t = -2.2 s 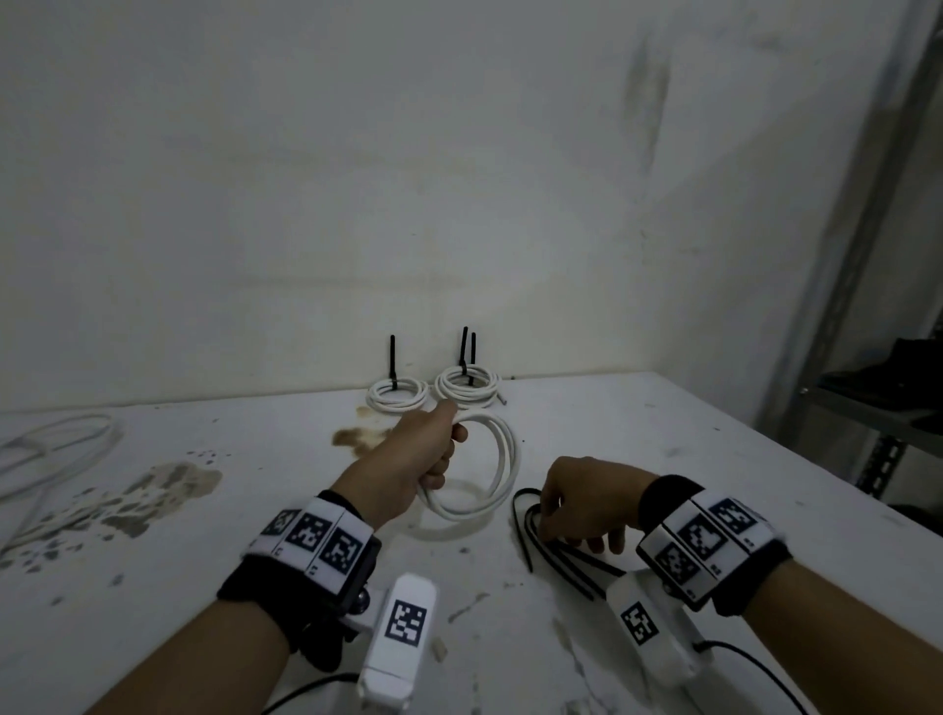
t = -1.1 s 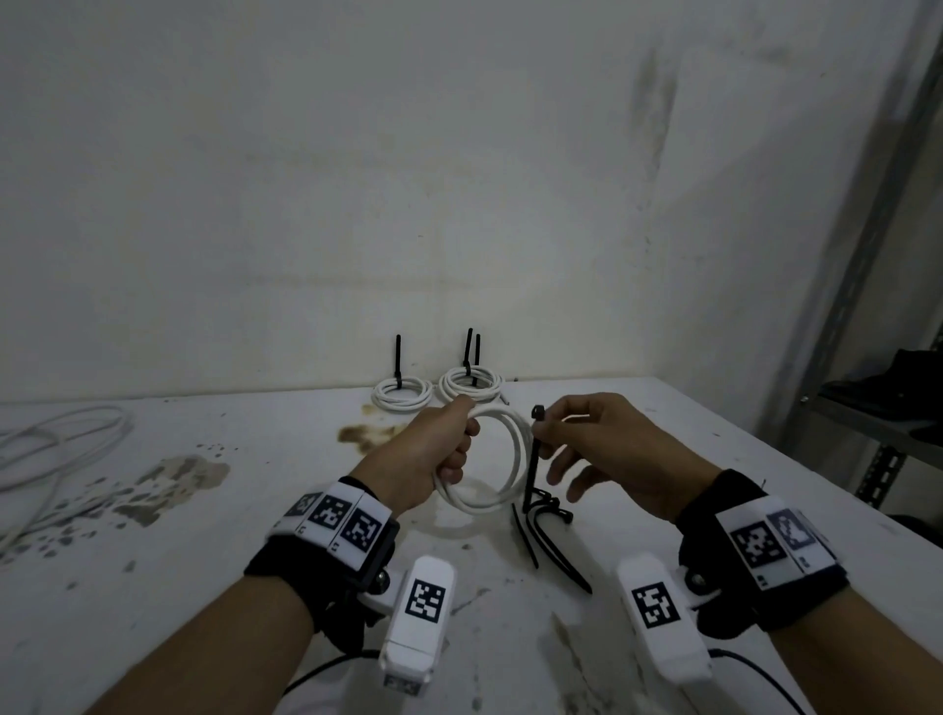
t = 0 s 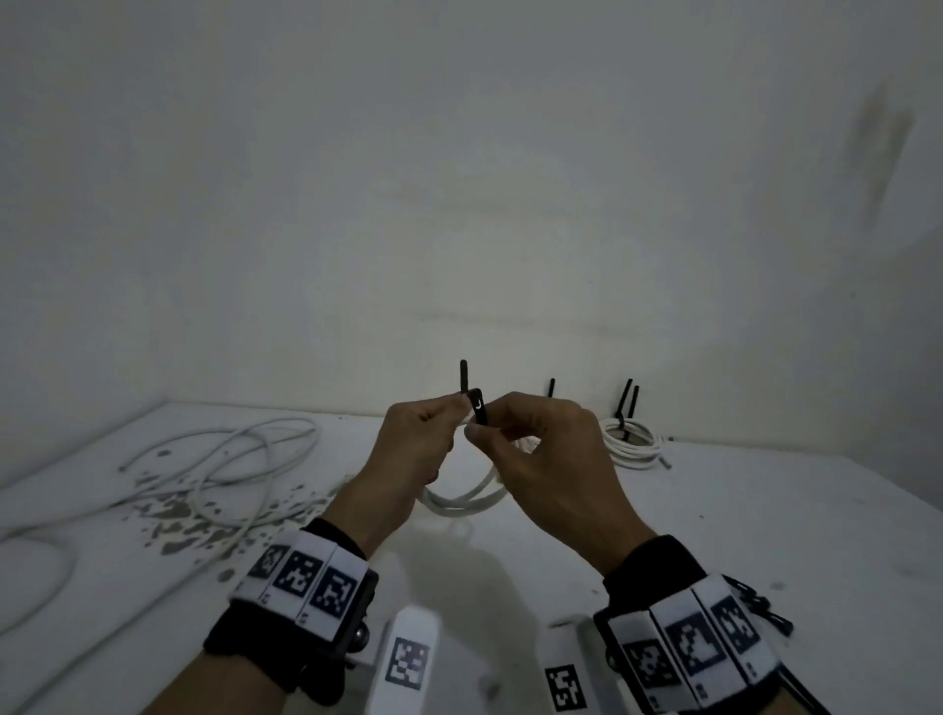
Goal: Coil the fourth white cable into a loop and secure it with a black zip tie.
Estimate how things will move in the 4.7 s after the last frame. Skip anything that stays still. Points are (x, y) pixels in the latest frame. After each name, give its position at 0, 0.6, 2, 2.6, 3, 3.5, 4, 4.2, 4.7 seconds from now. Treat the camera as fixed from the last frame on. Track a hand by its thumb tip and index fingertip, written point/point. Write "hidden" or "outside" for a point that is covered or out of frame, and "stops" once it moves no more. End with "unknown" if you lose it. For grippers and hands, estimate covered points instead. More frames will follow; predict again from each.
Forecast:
coiled white cable: (466, 479) (441, 454) (422, 455) (427, 450) (452, 457) (478, 468) (502, 476) (488, 473) (502, 483)
black zip tie: (471, 395) (474, 389) (463, 407) (464, 418) (463, 409) (470, 407) (519, 385) (503, 386) (522, 397)
left hand: (462, 400)/(481, 400) (456, 396)/(472, 387) (448, 400)/(469, 399) (469, 383)/(485, 400) (468, 380)/(476, 420) (481, 370)/(479, 405) (495, 404)/(513, 422) (489, 404)/(503, 424) (505, 410)/(518, 420)
right hand: (473, 422)/(470, 424) (486, 370)/(479, 353) (465, 391)/(463, 389) (467, 380)/(470, 400) (470, 361)/(481, 381) (484, 352)/(491, 381) (546, 315)/(548, 352) (522, 326)/(526, 360) (541, 332)/(540, 352)

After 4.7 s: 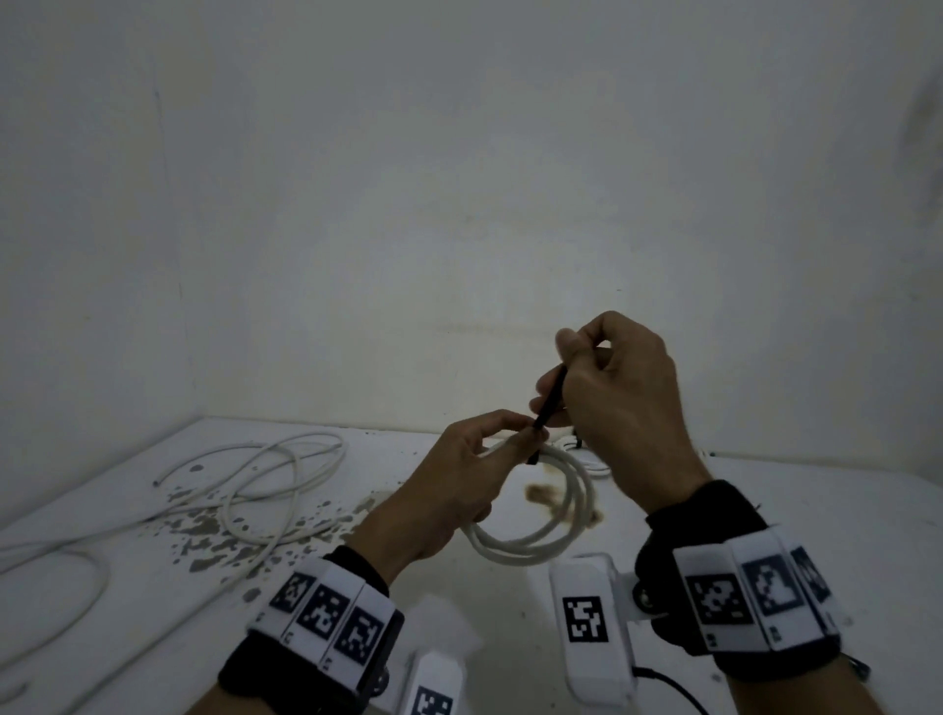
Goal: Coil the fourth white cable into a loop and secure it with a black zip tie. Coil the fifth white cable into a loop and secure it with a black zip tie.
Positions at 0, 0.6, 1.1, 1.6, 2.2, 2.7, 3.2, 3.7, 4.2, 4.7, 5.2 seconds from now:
coiled white cable: (529, 503) (539, 491) (517, 480) (581, 477) (597, 449) (595, 442) (588, 454) stops
black zip tie: (548, 410) (544, 388) (498, 387) (597, 416) (611, 407) stops
long white cable: (262, 486) (262, 486) (262, 486) (262, 486) (262, 486) (262, 486) (262, 486) (262, 486) (262, 486) (262, 486) (298, 324)
left hand: (530, 423)/(544, 433) (527, 405)/(548, 423) (486, 398)/(505, 433) (553, 480)/(565, 451) (569, 452)/(581, 439) (556, 437)/(563, 452) (543, 441)/(544, 448) (443, 451)/(438, 446) (107, 527)/(92, 528) (10, 623)/(3, 625) (125, 313)/(155, 401)
right hand: (567, 340)/(566, 362) (548, 297)/(553, 329) (553, 491)/(547, 487) (625, 452)/(596, 471) (627, 441)/(612, 450) (607, 452)/(622, 454) (628, 454)/(633, 457) (490, 475)/(503, 471) (267, 549)/(282, 519) (122, 692)/(112, 656) (271, 296)/(283, 309)

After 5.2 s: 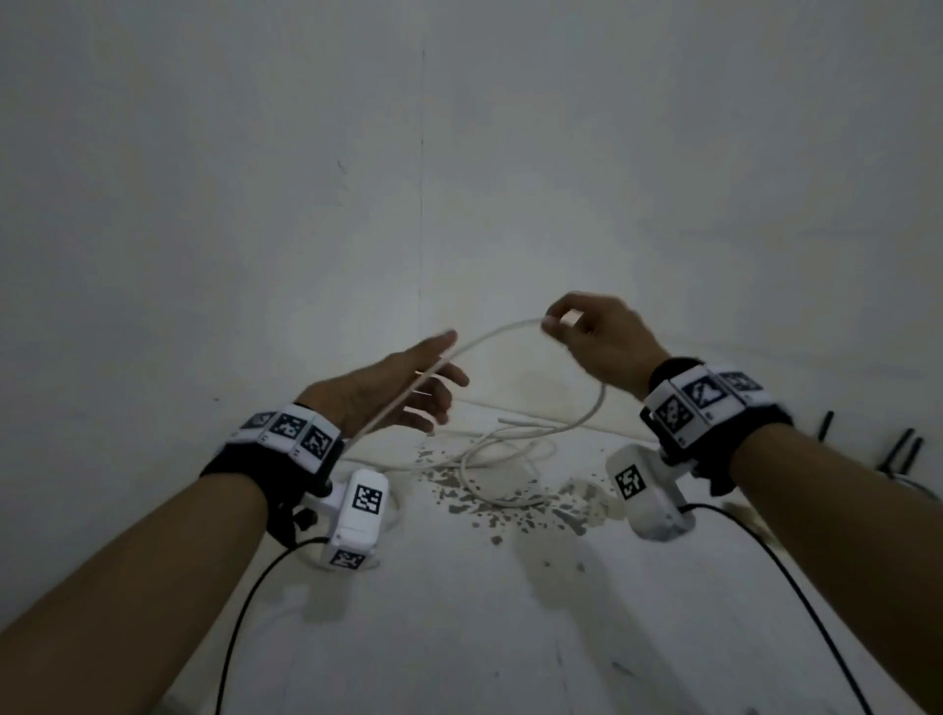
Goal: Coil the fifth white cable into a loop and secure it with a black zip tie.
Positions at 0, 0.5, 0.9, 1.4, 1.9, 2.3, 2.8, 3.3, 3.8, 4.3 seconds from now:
long white cable: (508, 327) (626, 205) (650, 207) (605, 442) (635, 460) (651, 428) (675, 421) (662, 433) (668, 432) (673, 434)
left hand: (463, 333)/(464, 392) (517, 337)/(492, 386) (556, 273)/(559, 330) (623, 353)/(640, 373) (702, 432)/(713, 458) (715, 403)/(726, 432) (711, 424)/(721, 438) (687, 376)/(665, 415) (680, 350)/(656, 406) (741, 375)/(692, 427)
right hand: (540, 319)/(548, 330) (771, 149)/(788, 191) (761, 290)/(760, 339) (695, 456)/(692, 476) (738, 396)/(751, 427) (774, 377)/(773, 423) (760, 381)/(768, 418) (762, 390)/(738, 402) (726, 406)/(715, 405) (743, 376)/(741, 409)

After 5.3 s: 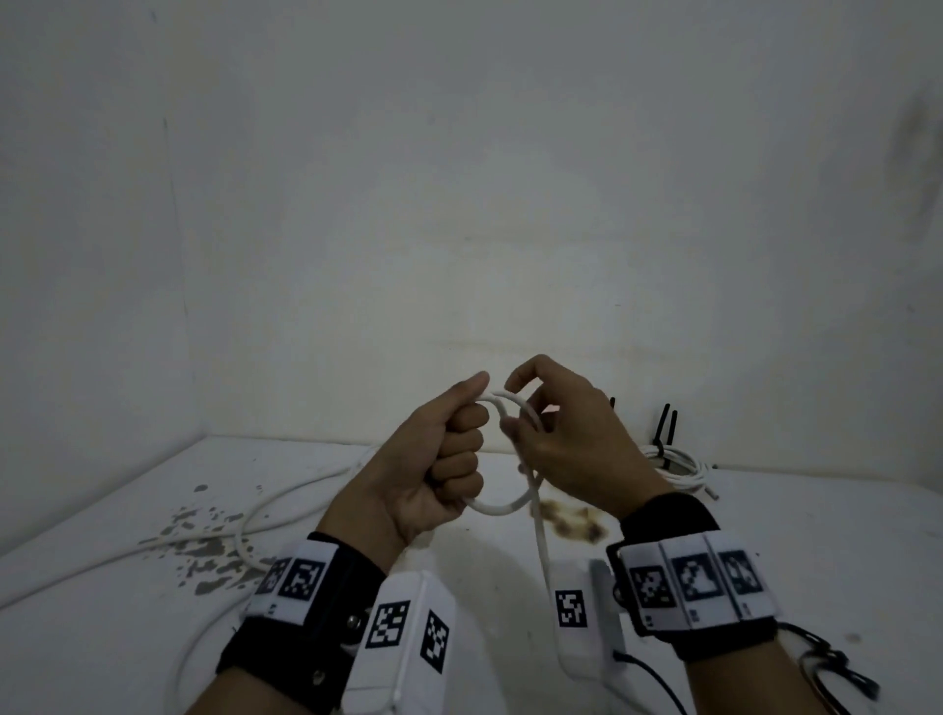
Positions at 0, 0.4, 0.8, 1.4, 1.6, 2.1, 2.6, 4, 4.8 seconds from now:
long white cable: (497, 450) (498, 450) (485, 477) (432, 466) (436, 452) (396, 458) (378, 455) (425, 423) (494, 448)
left hand: (488, 378)/(441, 424) (480, 390)/(429, 428) (481, 414)/(423, 459) (409, 391)/(368, 437) (405, 380)/(370, 427) (378, 390)/(332, 441) (354, 394)/(303, 447) (382, 397)/(388, 396) (468, 412)/(477, 431)
right hand: (507, 411)/(522, 388) (505, 410)/(511, 423) (543, 455)/(570, 457) (564, 418)/(596, 432) (548, 396)/(572, 428) (563, 396)/(594, 395) (545, 380)/(588, 402) (442, 398)/(427, 417) (508, 385)/(505, 396)

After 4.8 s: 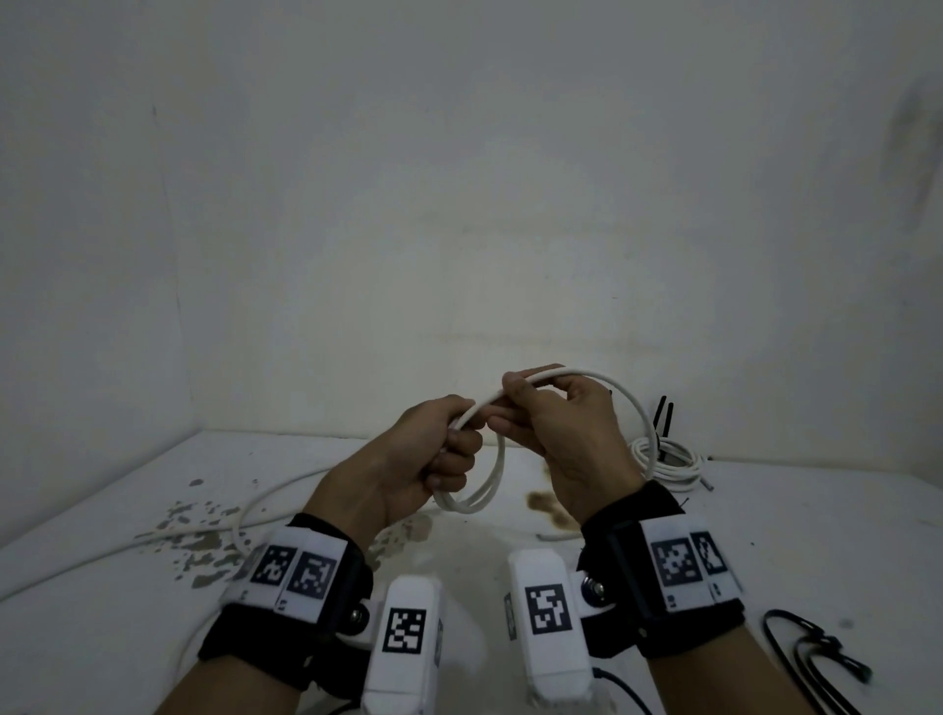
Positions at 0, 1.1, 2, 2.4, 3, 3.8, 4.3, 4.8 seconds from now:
long white cable: (494, 439) (453, 414) (496, 408) (491, 405) (452, 409) (419, 404) (391, 422) (376, 417)
left hand: (468, 404)/(477, 423) (399, 358)/(381, 403) (447, 342)/(435, 395) (442, 345)/(436, 396) (409, 339)/(423, 394) (380, 344)/(363, 378) (366, 372)/(336, 401) (322, 367)/(331, 393)
right hand: (507, 376)/(505, 388) (530, 372)/(526, 411) (482, 413)/(478, 362) (506, 414)/(491, 418) (480, 434)/(469, 427) (500, 418)/(496, 390) (587, 374)/(585, 431) (540, 435)/(500, 420)

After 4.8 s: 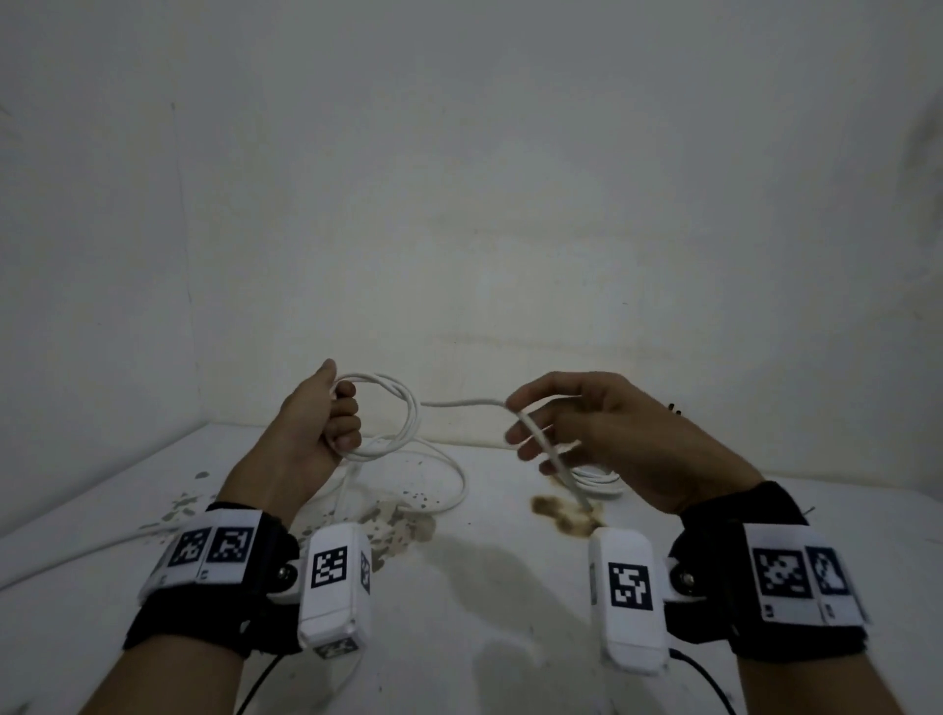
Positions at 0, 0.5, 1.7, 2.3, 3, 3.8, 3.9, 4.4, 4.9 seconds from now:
long white cable: (386, 416) (411, 428) (437, 429) (466, 445) (483, 458) (476, 448) (473, 447) (473, 454) (485, 451)
left hand: (332, 364)/(341, 390) (373, 373)/(377, 389) (403, 374)/(402, 397) (456, 382)/(495, 409) (488, 371)/(481, 426) (488, 374)/(463, 418) (487, 372)/(464, 416) (492, 380)/(465, 418) (506, 377)/(486, 425)
right hand: (550, 439)/(511, 422) (456, 451)/(505, 462) (486, 440)/(492, 474) (457, 415)/(446, 414) (502, 397)/(510, 386) (517, 421)/(506, 413) (513, 426)/(503, 417) (521, 426)/(511, 425) (517, 434)/(515, 419)

